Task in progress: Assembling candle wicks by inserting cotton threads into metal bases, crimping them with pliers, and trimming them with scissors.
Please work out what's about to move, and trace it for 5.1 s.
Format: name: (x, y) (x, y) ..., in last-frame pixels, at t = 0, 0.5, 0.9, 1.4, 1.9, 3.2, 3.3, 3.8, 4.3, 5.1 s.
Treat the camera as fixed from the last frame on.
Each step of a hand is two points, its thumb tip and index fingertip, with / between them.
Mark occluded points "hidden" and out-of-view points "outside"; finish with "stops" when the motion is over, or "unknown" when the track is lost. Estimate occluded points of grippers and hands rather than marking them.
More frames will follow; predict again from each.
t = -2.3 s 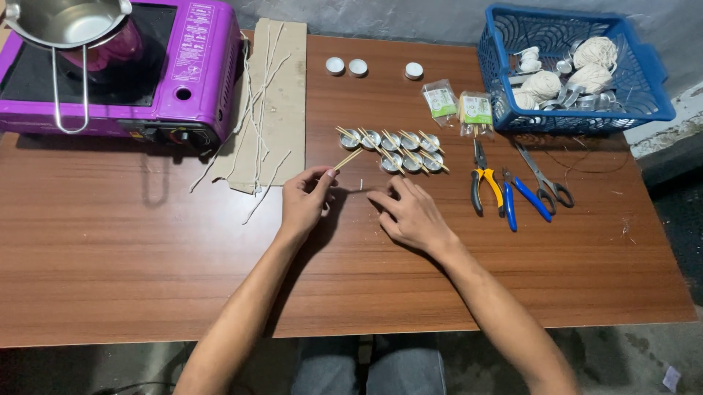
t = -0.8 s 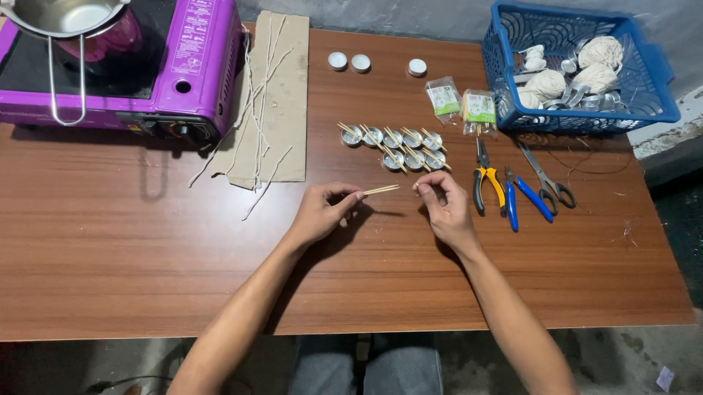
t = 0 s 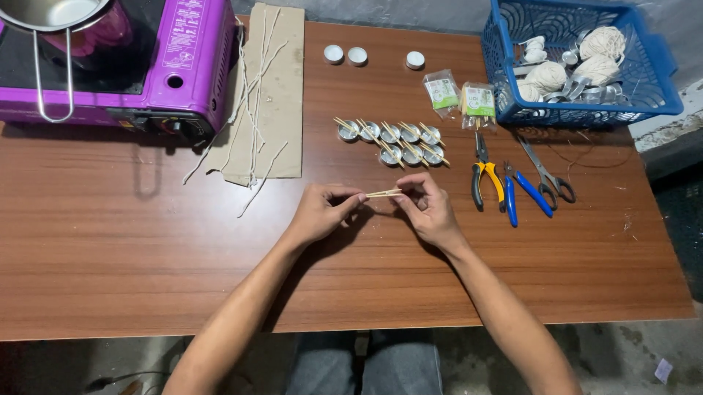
short white wick piece: (394, 191) (382, 197) hidden hidden hidden (380, 205) stops
left hand: (364, 200)/(370, 196) (365, 205)/(372, 199) (360, 201)/(367, 195) (363, 205)/(368, 200) (362, 204)/(369, 199) (367, 211)/(373, 210) (368, 212)/(374, 212) (369, 210)/(374, 209) (370, 212)/(374, 214) (368, 212)/(372, 206)
right hand: (395, 197)/(398, 182) (391, 199)/(393, 182) (390, 205)/(388, 184) (385, 206)/(378, 198) (388, 206)/(383, 204) stops

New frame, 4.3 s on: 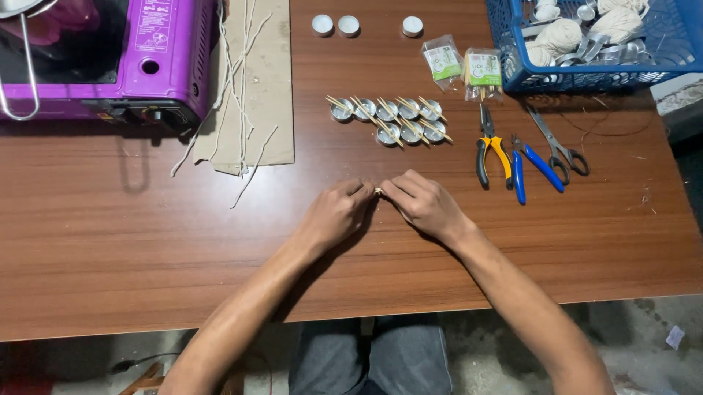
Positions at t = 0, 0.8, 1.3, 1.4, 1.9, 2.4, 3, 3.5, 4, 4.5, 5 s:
pair of wooden toothpicks: (379, 191) (380, 191) (378, 193) (379, 192) (379, 192) (374, 182) (372, 177) (379, 184) (379, 184) (383, 189) (384, 194)
short white wick piece: (378, 191) (379, 191) (377, 193) (378, 192) (377, 192) (369, 184) (367, 179) (374, 186) (374, 187) hidden hidden
thin copper wire strand: hidden hidden hidden hidden hidden hidden hidden (455, 194) (396, 206) (393, 217) (390, 229)
right hand: (391, 192)/(384, 187) (389, 191)/(384, 186) (387, 195)/(381, 191) (388, 193)/(381, 189) (387, 194)/(382, 190) (445, 143)/(443, 131) (505, 114)/(506, 114) (458, 181)/(460, 176) (396, 191)/(398, 187) (388, 197)/(396, 196) (388, 201)/(384, 193)

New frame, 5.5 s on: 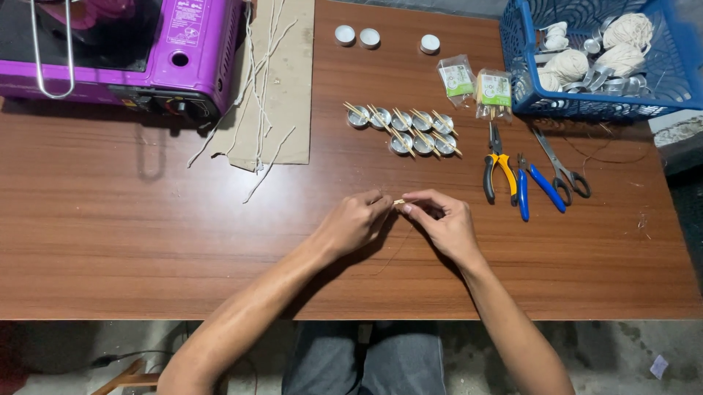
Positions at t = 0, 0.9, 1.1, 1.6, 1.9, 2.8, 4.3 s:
thin copper wire strand: (397, 247) (406, 235) (407, 240) (412, 238) (407, 251) hidden (420, 263)

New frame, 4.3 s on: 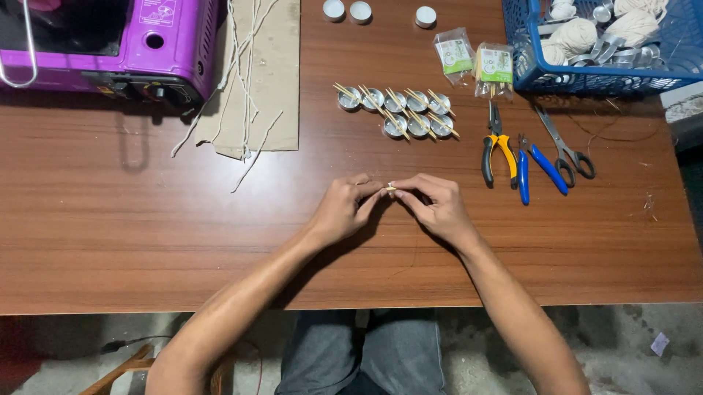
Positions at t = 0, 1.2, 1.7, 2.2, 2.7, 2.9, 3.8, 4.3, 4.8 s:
pair of wooden toothpicks: (391, 190) (397, 212) (392, 189) (391, 183) stops
short white wick piece: (390, 190) (392, 211) (388, 190) (387, 185) (388, 183) (388, 183) (388, 183) hidden hidden
left hand: (384, 194)/(390, 198) (381, 217)/(389, 219) (383, 202)/(384, 206) (385, 192)/(384, 200) (384, 190)/(389, 189) stops
right hand: (397, 192)/(389, 186) (403, 202)/(403, 204) (400, 200)/(405, 197) (397, 202)/(406, 204) (401, 199)/(399, 199) (401, 200)/(399, 197) (457, 175)/(455, 176) (565, 159)/(558, 164) (522, 175)/(547, 166)

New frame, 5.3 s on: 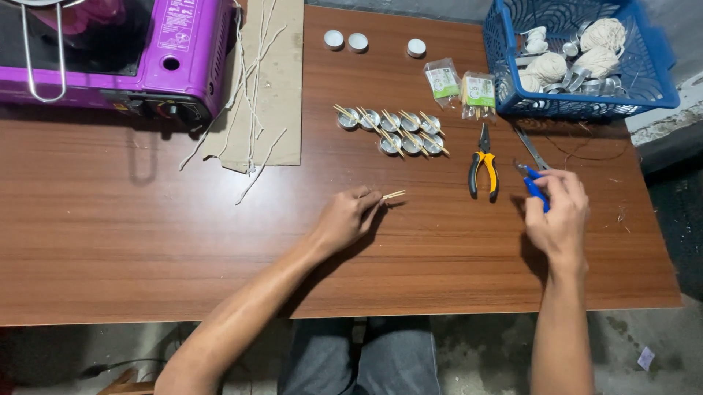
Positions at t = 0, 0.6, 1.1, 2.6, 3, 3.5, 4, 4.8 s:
pair of wooden toothpicks: (389, 195) (391, 197) (391, 198) (388, 194) (389, 191) (383, 182) stops
short white wick piece: hidden hidden hidden (386, 196) (386, 193) hidden hidden (378, 182)
blue-handled flush cutters: (535, 187) (428, 201) (425, 201) (419, 199) (418, 197) (453, 182) (459, 179) (525, 174)
left hand: (383, 204)/(385, 205) (381, 206)/(381, 210) (383, 208)/(382, 211) (375, 215)/(378, 205) (378, 208)/(380, 205) (375, 193)/(381, 193) (372, 187)/(379, 183) (374, 189)/(381, 186)
right hand: (536, 197)/(535, 190) (421, 207)/(438, 206) (417, 208)/(438, 208) (413, 204)/(433, 207) (413, 203)/(432, 206) (438, 187)/(463, 192) (447, 183)/(470, 187) (519, 176)/(534, 178)

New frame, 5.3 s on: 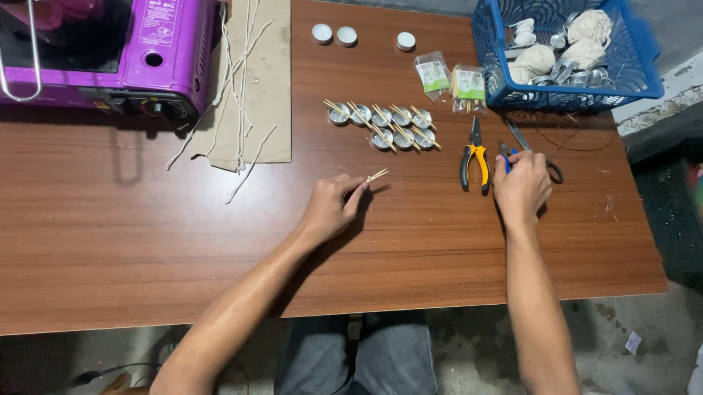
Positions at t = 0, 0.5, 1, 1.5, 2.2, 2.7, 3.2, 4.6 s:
pair of wooden toothpicks: (372, 177) (372, 178) (371, 178) (376, 182) (377, 191) (377, 192) (377, 194) (374, 184)
short white wick piece: (369, 179) (369, 179) (368, 179) (371, 183) (375, 190) (376, 191) (376, 193) hidden
yellow and black needle-nose pliers: (476, 151) (476, 151) (476, 151) (476, 151) (476, 151) (476, 151) (476, 151) (467, 186)
left hand: (366, 185)/(373, 182) (365, 187)/(372, 184) (363, 186)/(370, 183) (366, 190)/(373, 189) (371, 194)/(377, 195) (371, 197)/(377, 196) (373, 202)/(376, 204) (361, 193)/(363, 188)
right hand: (501, 161)/(513, 165) (446, 201)/(454, 195) (511, 180)/(516, 182) (452, 166)/(450, 162) (383, 190)/(380, 187) (384, 192)/(383, 191) (381, 197)/(379, 194) (479, 206)/(475, 212)

